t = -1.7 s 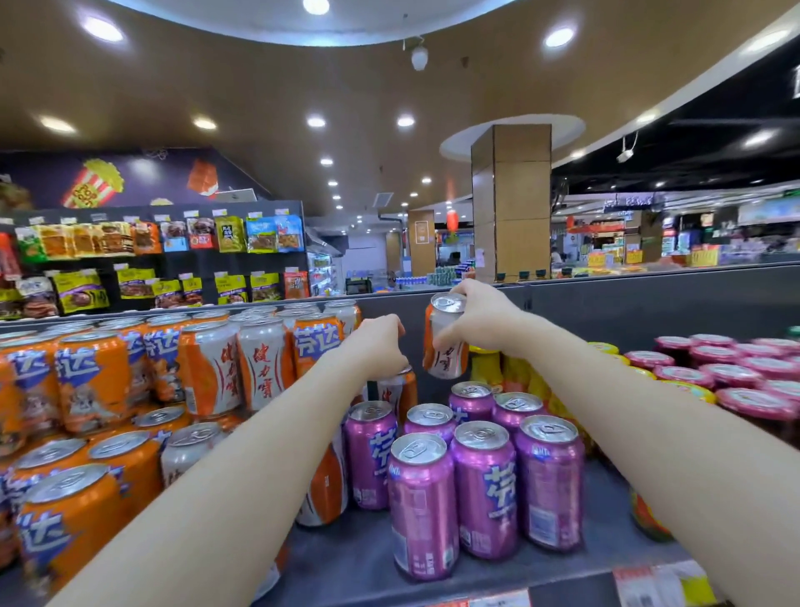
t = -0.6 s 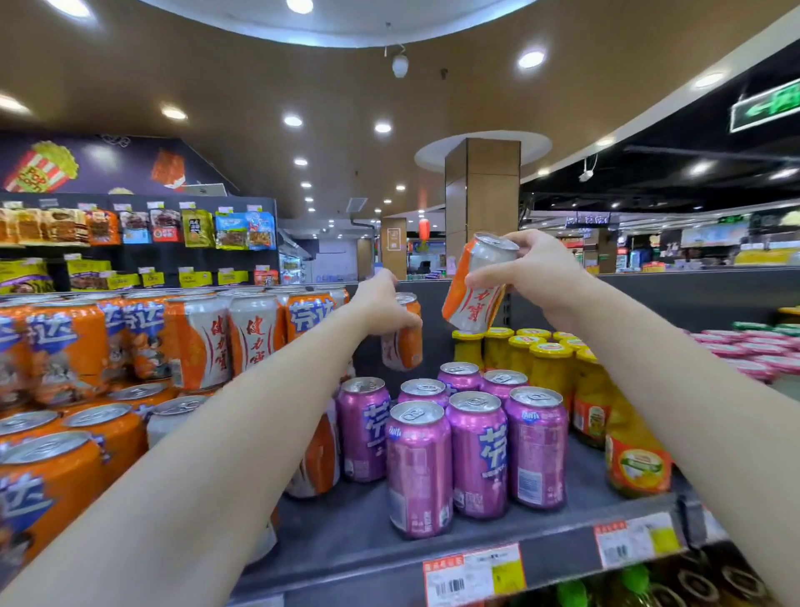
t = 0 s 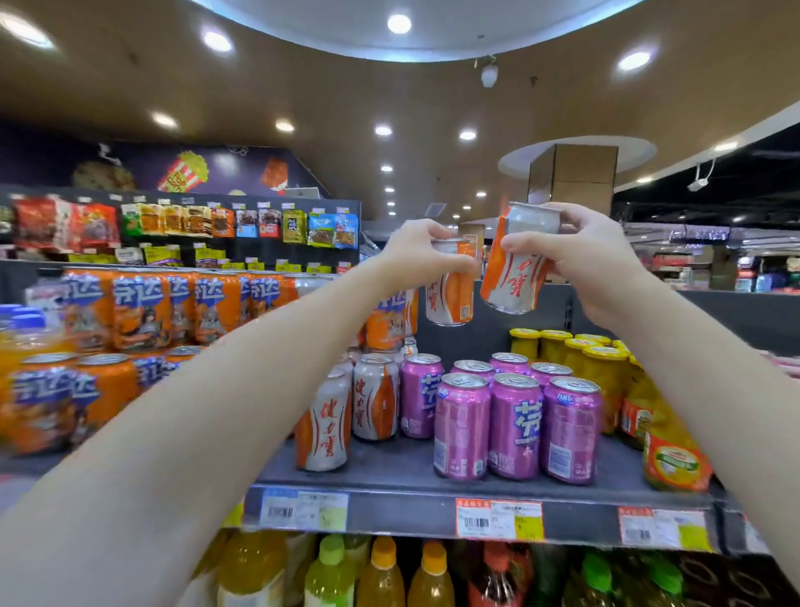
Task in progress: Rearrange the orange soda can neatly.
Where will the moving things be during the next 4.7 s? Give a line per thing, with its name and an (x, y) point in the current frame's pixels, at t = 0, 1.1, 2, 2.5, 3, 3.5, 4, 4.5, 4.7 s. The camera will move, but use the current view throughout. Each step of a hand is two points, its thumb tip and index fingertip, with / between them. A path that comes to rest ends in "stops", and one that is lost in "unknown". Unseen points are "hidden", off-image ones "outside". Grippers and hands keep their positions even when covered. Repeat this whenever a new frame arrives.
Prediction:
white and orange Jianlibao can: (519, 259) (373, 371) (358, 418) stops
white and orange Jianlibao can: (450, 283) (255, 389) (248, 411) stops
orange Fanta can: (206, 413) (206, 413) (206, 413) (206, 413) (203, 408) (156, 407) stops
left hand: (476, 262)/(453, 238) (281, 371)/(278, 325) (255, 396)/(258, 341) (142, 380)/(154, 352) (67, 385)/(81, 358) (63, 403)/(79, 355) (98, 406)/(106, 358) (226, 426)/(236, 388) (272, 431)/(250, 388)
right hand: (504, 238)/(529, 207) (363, 364)/(386, 332) (358, 418)/(377, 379) (159, 384)/(177, 350) (144, 396)/(211, 360) (111, 396)/(169, 346) (120, 413)/(173, 380) (300, 384)/(295, 367) (371, 415)/(382, 396)

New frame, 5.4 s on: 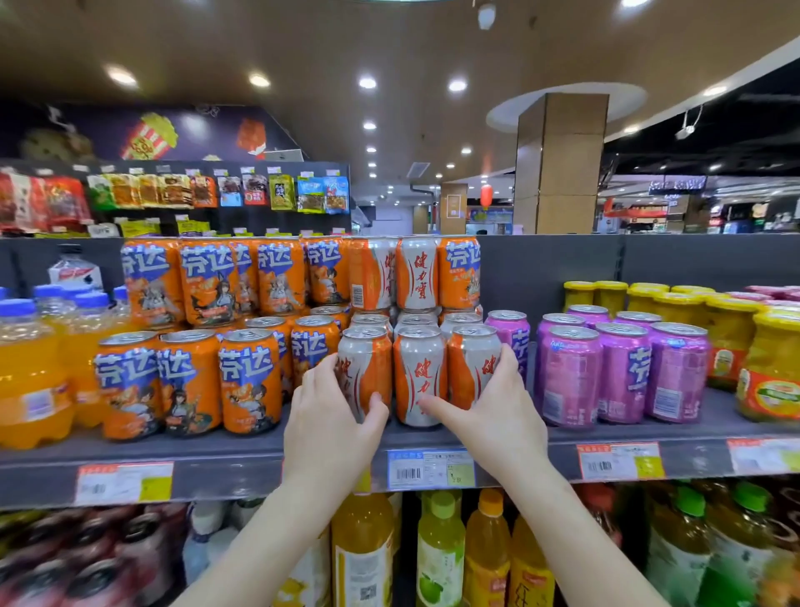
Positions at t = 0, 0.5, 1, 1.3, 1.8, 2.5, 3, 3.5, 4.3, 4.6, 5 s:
white and orange Jianlibao can: (474, 368) (470, 376) (464, 373) (465, 380) (423, 388) stops
orange Fanta can: (250, 380) (250, 380) (250, 380) (250, 380) (250, 380) (250, 380) (250, 380) (249, 381) (252, 382) (249, 383) (307, 395)
orange Fanta can: (459, 273) (459, 273) (459, 273) (459, 273) (459, 272) (302, 281) (279, 355) (301, 374) (303, 380) stops
left hand: (378, 389)/(333, 350) (382, 385)/(335, 344) (379, 390)/(335, 354) (388, 389)/(336, 351) (341, 372)/(320, 339) (221, 357)/(213, 344) (215, 360)/(208, 340) (239, 367)/(244, 323) (242, 359)/(252, 331) (238, 360)/(248, 331) (257, 334)/(258, 298)
right hand: (416, 397)/(497, 337) (452, 392)/(489, 350) (416, 397)/(487, 346) (430, 365)/(495, 321) (440, 273)/(477, 259) (275, 289)/(320, 237) (244, 351)/(294, 299) (259, 379)/(313, 315) (281, 373)/(314, 329) (280, 374)/(326, 339) (330, 354)/(365, 328)

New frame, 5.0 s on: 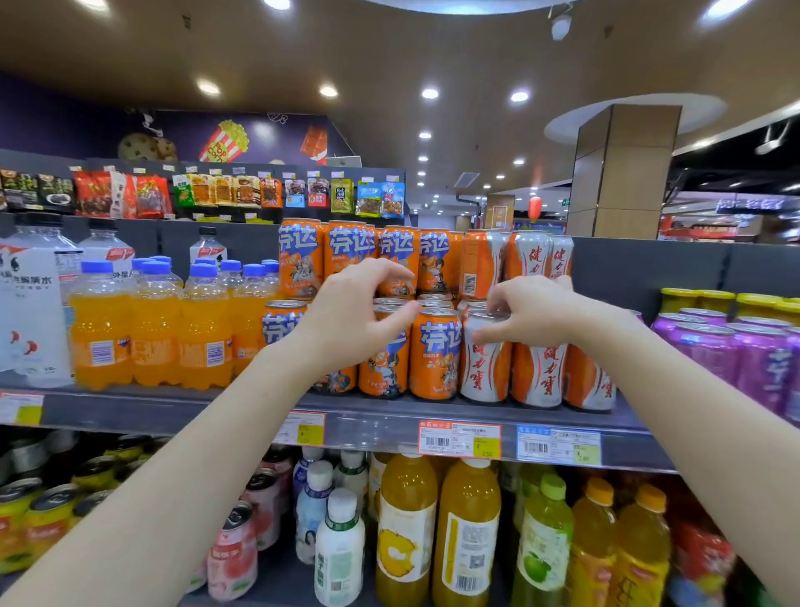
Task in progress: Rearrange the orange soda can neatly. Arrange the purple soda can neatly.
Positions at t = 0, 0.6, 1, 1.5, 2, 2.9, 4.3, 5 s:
white and orange Jianlibao can: (590, 378) (590, 378) (616, 364) (613, 361) (602, 361) (562, 373) stops
white and orange Jianlibao can: (485, 355) (487, 358) (494, 356) (541, 354) stops
white and orange Jianlibao can: (538, 367) (538, 360) (543, 359) (536, 362) (524, 362) (497, 373) stops
purple Fanta can: (704, 357) (704, 357) (704, 357) (704, 357) (704, 357) (694, 375) (649, 375) (642, 377)
purple Fanta can: (760, 367) (760, 367) (760, 367) (760, 367) (760, 367) (760, 375) (732, 376) (726, 373)
left hand: (417, 303)/(413, 273) (508, 334)/(501, 302) (522, 334)/(503, 301) (576, 339)/(551, 311) (582, 339)/(559, 304) (758, 351)/(702, 325) (709, 359)/(689, 326) (761, 358)/(710, 310)
right hand: (465, 330)/(489, 311) (533, 350)/(542, 322) (556, 337)/(565, 288) (585, 355)/(591, 308) (587, 357)/(594, 308) (748, 350)/(732, 323) (759, 334)/(733, 289) (785, 369)/outside

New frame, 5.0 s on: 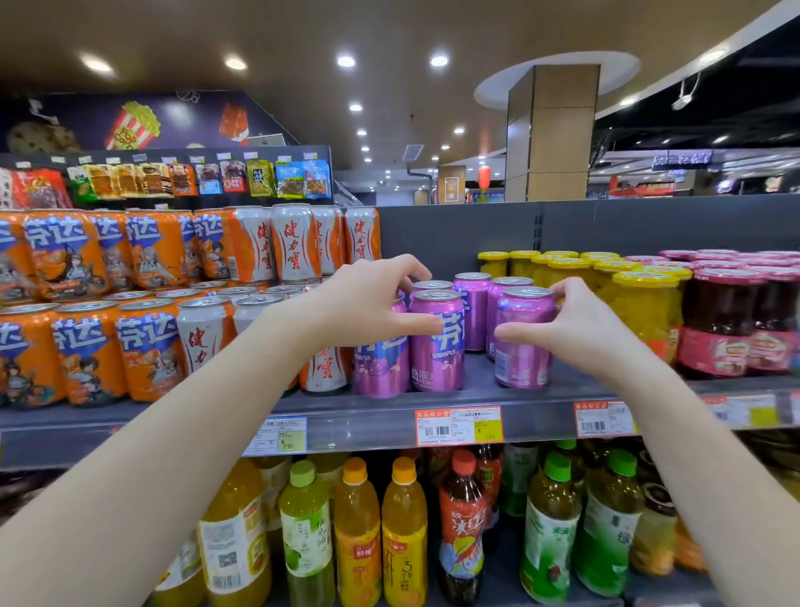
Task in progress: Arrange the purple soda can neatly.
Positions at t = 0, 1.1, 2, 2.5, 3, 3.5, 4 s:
purple Fanta can: (525, 337) (494, 339) stops
purple Fanta can: (504, 300) (504, 300) (504, 300) (458, 245) (421, 256) (408, 250) (420, 259)
purple Fanta can: (383, 292) (383, 292) (383, 292) (383, 289) (384, 290) (384, 291) (366, 298)
left hand: (445, 323)/(430, 276) (435, 329)/(435, 280) (380, 265)/(386, 252) (397, 291)/(401, 279) (391, 289)/(408, 278) (385, 281)/(391, 287) (405, 284)/(399, 289)
right hand: (494, 330)/(540, 295) (489, 365)/(502, 327) (501, 279)/(516, 265) (482, 283)/(499, 272) (465, 298)/(480, 285) (465, 289)/(479, 285) (443, 290)/(461, 285)

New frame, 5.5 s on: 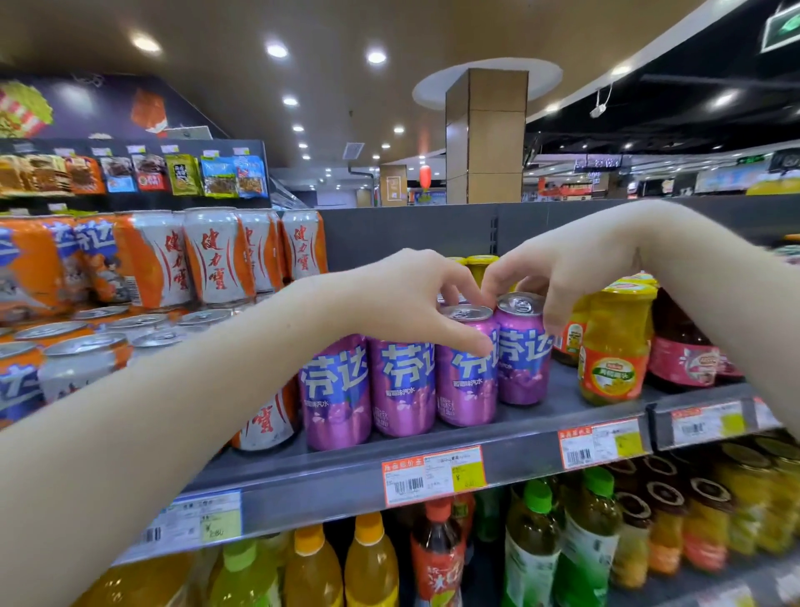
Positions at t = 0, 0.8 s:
right hand: (553, 334)/(490, 315) (528, 350)/(490, 307)

